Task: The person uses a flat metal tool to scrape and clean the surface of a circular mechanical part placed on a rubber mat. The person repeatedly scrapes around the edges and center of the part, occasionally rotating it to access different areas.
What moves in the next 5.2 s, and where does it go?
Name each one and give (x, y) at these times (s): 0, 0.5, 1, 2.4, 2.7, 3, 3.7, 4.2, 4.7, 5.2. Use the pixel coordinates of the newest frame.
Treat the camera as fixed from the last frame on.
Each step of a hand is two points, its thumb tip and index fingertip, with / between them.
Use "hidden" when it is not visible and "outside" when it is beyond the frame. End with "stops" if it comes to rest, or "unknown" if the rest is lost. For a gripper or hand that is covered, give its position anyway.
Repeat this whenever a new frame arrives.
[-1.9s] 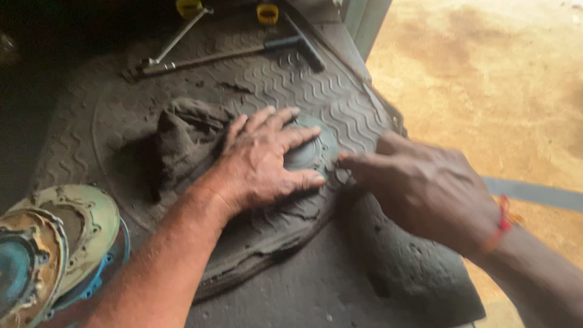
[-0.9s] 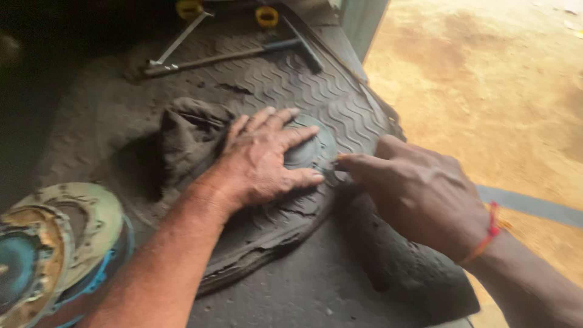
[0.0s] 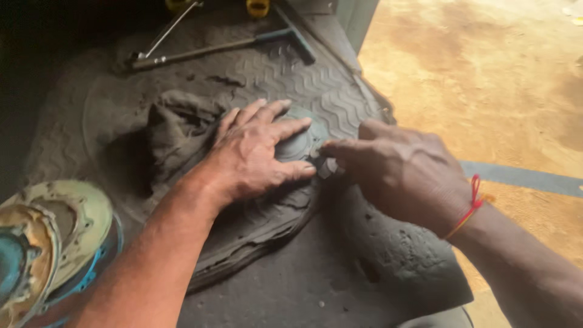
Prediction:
flat metal hacksaw blade: (481, 170) (486, 178) (466, 180) (472, 196) (467, 190) (461, 188) (462, 189) (458, 115) (450, 91) (433, 52)
left hand: (312, 178)/(309, 121) (316, 177)/(312, 119) (315, 178)/(312, 118) (313, 176)/(309, 117) (312, 177)/(307, 117) (313, 181)/(306, 119) (310, 179)/(305, 117) (310, 182)/(301, 112) (312, 182)/(301, 112) (320, 176)/(310, 117)
right hand: (360, 169)/(331, 151) (361, 171)/(338, 158) (352, 175)/(330, 156) (351, 177)/(321, 155) (344, 175)/(317, 155) (333, 171)/(315, 154) (351, 171)/(337, 144) (354, 136)/(338, 141) (340, 152)/(347, 157) (335, 128)/(345, 133)

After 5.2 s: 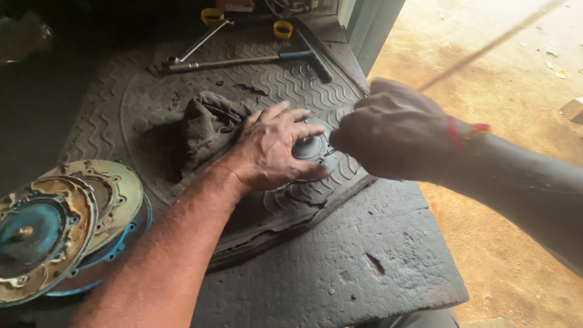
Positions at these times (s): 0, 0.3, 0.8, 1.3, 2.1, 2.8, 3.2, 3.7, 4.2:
flat metal hacksaw blade: (437, 79) (409, 48) (309, 41) (288, 43) (276, 55) (285, 30) (283, 47) (281, 53) (285, 43)
left hand: (330, 179)/(322, 127) (324, 119)/(303, 127) (317, 124)/(307, 122) (298, 163)/(298, 132) (304, 160)/(317, 130) (299, 161)/(301, 120) (297, 163)/(296, 126) (293, 161)/(299, 126) (299, 161)/(299, 115)
right hand: (347, 137)/(354, 143) (319, 107)/(304, 111) (320, 24)/(303, 34) (289, 55)/(291, 71) (292, 45)/(296, 62) (274, 44)/(275, 58) (290, 52)/(288, 68) (292, 59)/(288, 67) (290, 45)/(292, 59)

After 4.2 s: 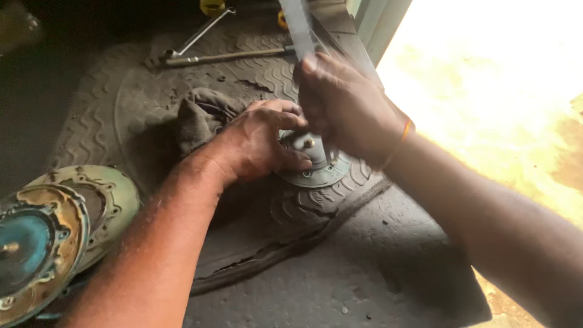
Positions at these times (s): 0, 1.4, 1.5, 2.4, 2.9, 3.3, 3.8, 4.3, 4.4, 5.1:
flat metal hacksaw blade: (302, 38) (416, 65) (423, 74) (425, 72) (417, 69) (486, 94) (454, 78) (422, 73) (418, 71) (419, 90)
left hand: (310, 166)/(311, 116) (312, 184)/(314, 119) (314, 183)/(313, 120) (315, 175)/(313, 113) (315, 173)/(311, 117) (309, 142)/(307, 134) (329, 189)/(321, 119) (322, 193)/(316, 121) (321, 190)/(316, 121) (323, 180)/(319, 119)
right hand: (307, 41)/(308, 57) (358, 117)/(349, 113) (352, 130)/(349, 129) (367, 136)/(352, 132) (369, 134)/(364, 140) (404, 134)/(396, 128) (380, 128)/(375, 121) (353, 138)/(352, 135) (353, 135)/(352, 135) (344, 146)/(343, 141)

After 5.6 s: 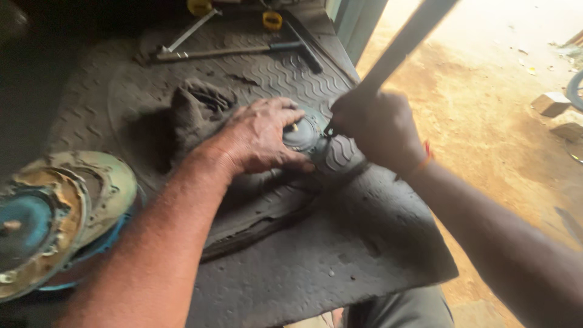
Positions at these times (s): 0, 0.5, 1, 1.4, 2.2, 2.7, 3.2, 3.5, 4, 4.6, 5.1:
flat metal hacksaw blade: (387, 64) (389, 61) (402, 74) (376, 54) (491, 178) (473, 184) (477, 155) (426, 90) (391, 86) (386, 79) (389, 82)
round teal metal cover with brass stud: (295, 133) (291, 128) (294, 134) (292, 129) (295, 137) (300, 131) (306, 141) stops
left hand: (310, 173)/(302, 109) (310, 170)/(303, 110) (307, 166)/(302, 110) (309, 171)/(303, 110) (292, 129)/(288, 114) (299, 129)/(298, 123) (314, 146)/(307, 125) (309, 178)/(309, 117) stops
right hand: (347, 124)/(346, 129) (339, 133)/(337, 135) (322, 134)/(323, 126) (330, 121)/(336, 123) (432, 185)/(426, 171) (420, 200)/(416, 186) (421, 167)/(411, 159) (367, 120)/(363, 116) (344, 125)/(340, 120) (345, 121)/(341, 114) (336, 129)/(337, 121)

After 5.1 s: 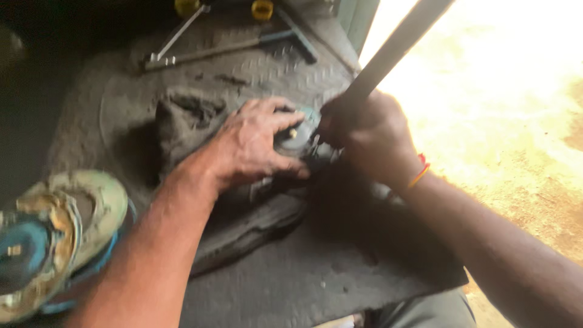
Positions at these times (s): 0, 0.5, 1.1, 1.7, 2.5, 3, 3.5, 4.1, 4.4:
flat metal hacksaw blade: (378, 68) (457, 79) (454, 77) (451, 75) (460, 67) (464, 68) (460, 82) (498, 179) (494, 194)
round teal metal cover with brass stud: (293, 138) (290, 141) (296, 139) (296, 141) (293, 146) (295, 141) (292, 136) (320, 134) (327, 139)
left hand: (304, 181)/(302, 114) (306, 149)/(310, 123) (301, 149)/(308, 146) (305, 149)/(316, 133) (331, 168)/(335, 128) (306, 150)/(304, 130) (295, 128)/(287, 121) (324, 123)/(315, 119) (334, 127)/(321, 125)
right hand: (325, 126)/(327, 117) (379, 90)/(381, 81) (381, 89)/(378, 83) (375, 90)/(374, 86) (371, 98)/(370, 93) (372, 98)/(371, 93) (381, 95)/(367, 78) (472, 139)/(458, 93) (477, 154)/(454, 114)

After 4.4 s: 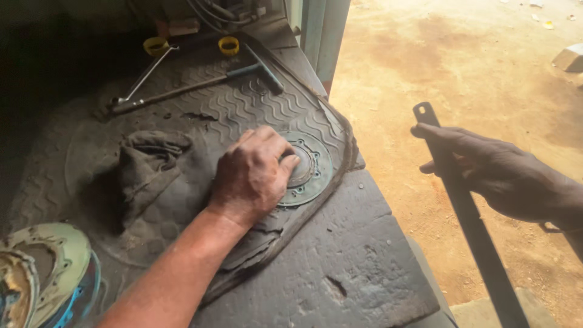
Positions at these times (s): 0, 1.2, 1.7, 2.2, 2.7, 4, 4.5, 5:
flat metal hacksaw blade: (466, 210) (449, 171) (446, 158) (449, 159) (454, 163) (497, 221) (493, 221) (477, 207)
round teal metal cover with brass stud: (293, 168) (320, 177) (321, 177) (320, 174) (321, 178) (327, 176) (317, 181) (321, 181)
left hand: (299, 156)/(287, 154) (347, 204)/(320, 148) (347, 209)/(322, 147) (342, 209)/(320, 150) (347, 210)/(326, 147) (327, 185)/(328, 159) (322, 177)/(311, 174) (337, 206)/(321, 151)
right hand: (445, 171)/(421, 132) (351, 156)/(348, 146) (355, 165)/(346, 153) (358, 161)/(352, 148) (359, 170)/(350, 160) (384, 205)/(371, 182) (380, 210)/(366, 182) (368, 202)/(352, 179)

